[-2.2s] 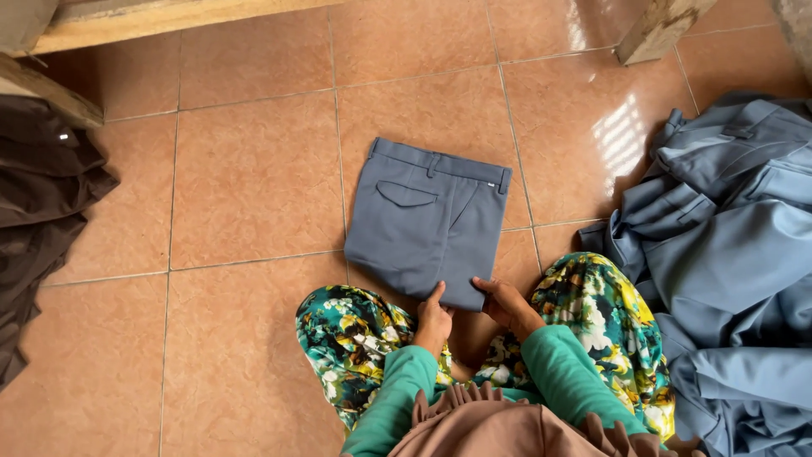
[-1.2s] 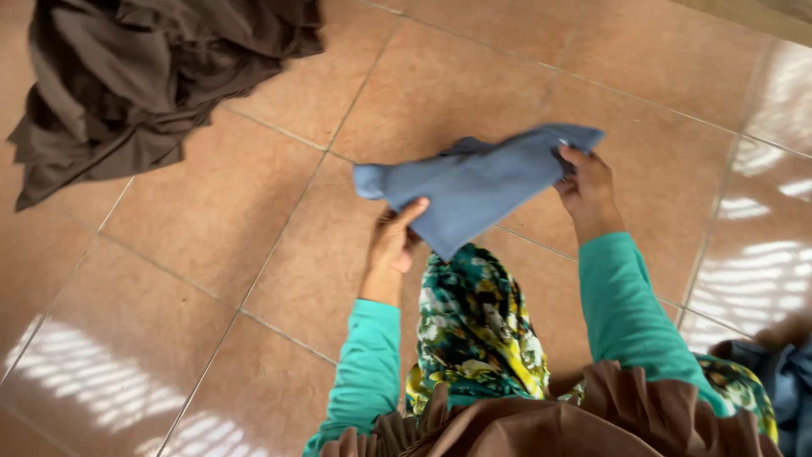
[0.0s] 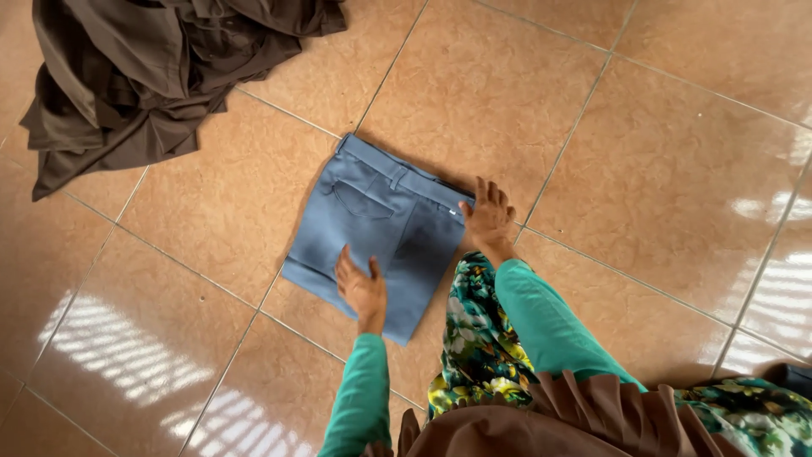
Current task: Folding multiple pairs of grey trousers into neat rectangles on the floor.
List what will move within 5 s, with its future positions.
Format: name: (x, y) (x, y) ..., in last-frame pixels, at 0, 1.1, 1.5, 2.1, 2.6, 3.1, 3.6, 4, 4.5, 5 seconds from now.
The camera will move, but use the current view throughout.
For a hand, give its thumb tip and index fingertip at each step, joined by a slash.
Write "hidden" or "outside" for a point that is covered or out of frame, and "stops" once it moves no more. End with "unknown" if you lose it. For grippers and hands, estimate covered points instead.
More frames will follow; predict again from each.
left hand: (371, 262)/(347, 248) (608, 232)/(598, 202) (729, 321)/(733, 289) outside outside outside outside outside/(797, 324) (777, 270)/(766, 282) (736, 257)/(687, 269)
right hand: (461, 202)/(479, 178) (642, 255)/(671, 238) (782, 352)/outside outside outside outside outside outside (754, 380)/(798, 352) (709, 346)/(710, 307)

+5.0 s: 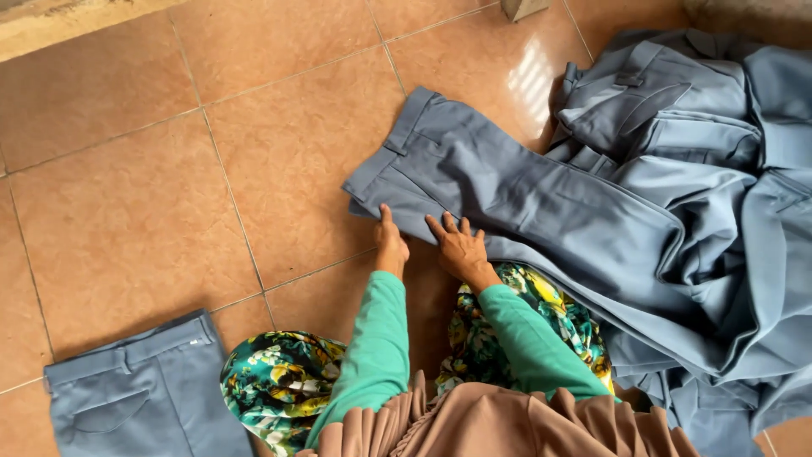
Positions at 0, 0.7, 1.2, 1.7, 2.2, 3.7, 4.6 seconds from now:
grey trousers: (546, 216) (360, 220) (334, 213) (298, 228) (286, 216) (282, 244) (326, 209)
left hand: (380, 193)/(384, 214) (261, 267)/(278, 286) (273, 236)/(292, 250) (281, 270)/(285, 276) (280, 209)/(303, 209) (323, 263)/(319, 248) (470, 222)/(471, 209)
right hand: (448, 248)/(429, 219) (362, 273)/(346, 252) (396, 262)/(387, 260) (404, 260)/(396, 262) (504, 201)/(498, 203) (461, 219)/(481, 189) (477, 154)/(538, 85)

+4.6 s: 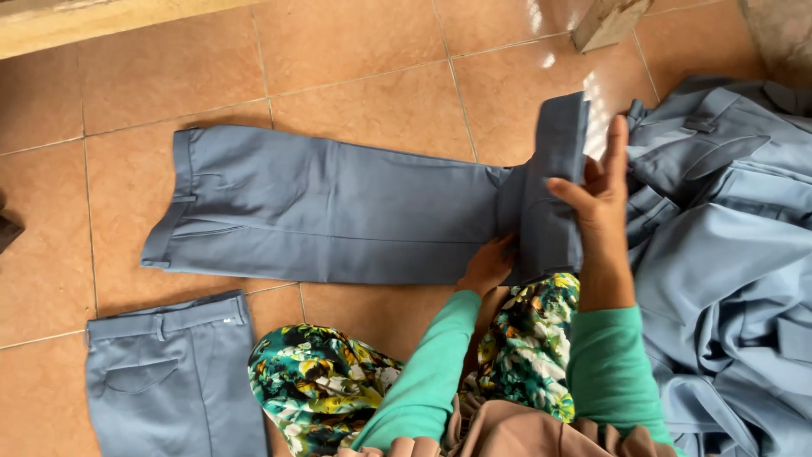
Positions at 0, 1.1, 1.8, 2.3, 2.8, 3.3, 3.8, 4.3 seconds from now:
grey trousers: (381, 213) (343, 210) (408, 223) (389, 221) (390, 219) (399, 216) (399, 241) (330, 250)
left hand: (514, 245)/(515, 232) (341, 257)/(336, 228) (468, 306)/(453, 283) (439, 298)/(440, 298) (318, 255)/(312, 260) (326, 265)/(300, 271) (358, 292)/(360, 291) (338, 263)/(325, 245)
right hand: (547, 180)/(620, 121) (480, 242)/(497, 222) (447, 210)/(454, 179) (419, 279)/(415, 253) (416, 299)/(413, 269) (441, 303)/(431, 272) (451, 315)/(441, 264) (410, 307)/(413, 306)

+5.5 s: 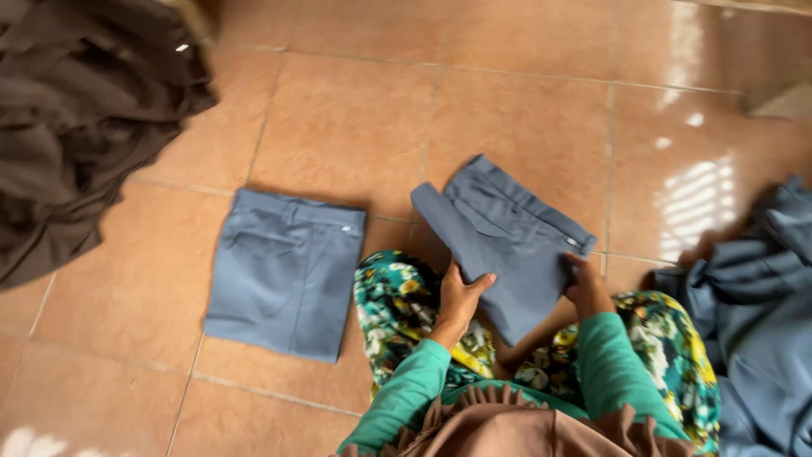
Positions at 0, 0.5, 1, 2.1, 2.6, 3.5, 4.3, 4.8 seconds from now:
grey trousers: (507, 248) (365, 216) (294, 272) (280, 264) stops
left hand: (499, 273)/(465, 248) (307, 249)/(283, 232) (287, 342)/(267, 353) (302, 257)/(271, 250) (383, 221)/(361, 204) (505, 215)/(489, 192) (749, 345)/(749, 310) (772, 351)/(797, 314)
right hand: (563, 242)/(560, 258) (432, 155)/(444, 146) (356, 231)/(372, 219) (337, 233)/(339, 201) (405, 222)/(418, 189) (537, 235)/(563, 211) (787, 375)/outside outside

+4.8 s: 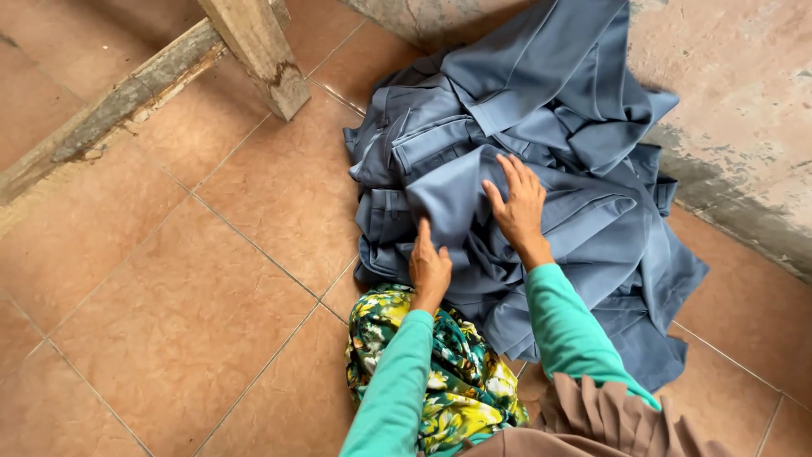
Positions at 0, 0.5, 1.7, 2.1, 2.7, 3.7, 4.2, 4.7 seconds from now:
grey trousers: (438, 146) (451, 168) (294, 273) (213, 322) (184, 380) (155, 429) (193, 397) (194, 397)
grey trousers: (463, 203) (516, 244) (447, 263) (447, 263) (447, 263) (447, 263) (345, 262) (204, 392)
left hand: (444, 251)/(424, 219) (481, 316)/(491, 312) (179, 321)/(202, 327) (100, 380)/(142, 376) outside outside (193, 435)/(202, 456) (207, 427)/(219, 437)
right hand: (486, 184)/(498, 158) (426, 217)/(453, 172) (359, 302)/(346, 279) (315, 302)/(302, 291) (314, 342)/(310, 340) (311, 345)/(300, 334) (368, 243)/(373, 219) (326, 291)/(339, 271)

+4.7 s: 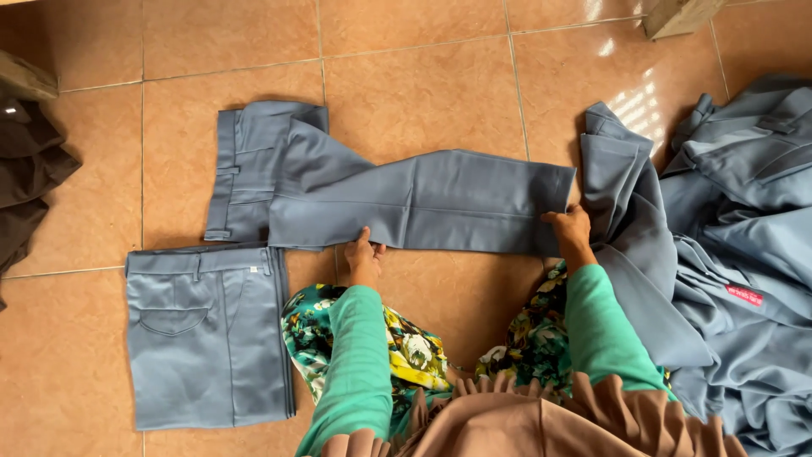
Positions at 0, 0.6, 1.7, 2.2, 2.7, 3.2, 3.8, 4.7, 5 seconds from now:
grey trousers: (387, 197) (429, 204) (379, 187) (404, 192) (461, 198) (448, 202) stops
left hand: (369, 225)/(364, 237) (418, 228)/(423, 240) (385, 217)/(373, 213) (409, 239)/(408, 220) (471, 229)/(479, 225) (392, 226)/(383, 214) (387, 261)/(365, 236) (416, 253)/(407, 227) (415, 252)/(406, 227)
right hand: (541, 213)/(561, 206) (627, 204)/(621, 188) (513, 225)/(532, 208) (537, 208)/(553, 181) (498, 197)/(521, 152) (493, 242)/(495, 220) (524, 244)/(521, 226) (432, 228)/(435, 201) (468, 174)/(471, 148)

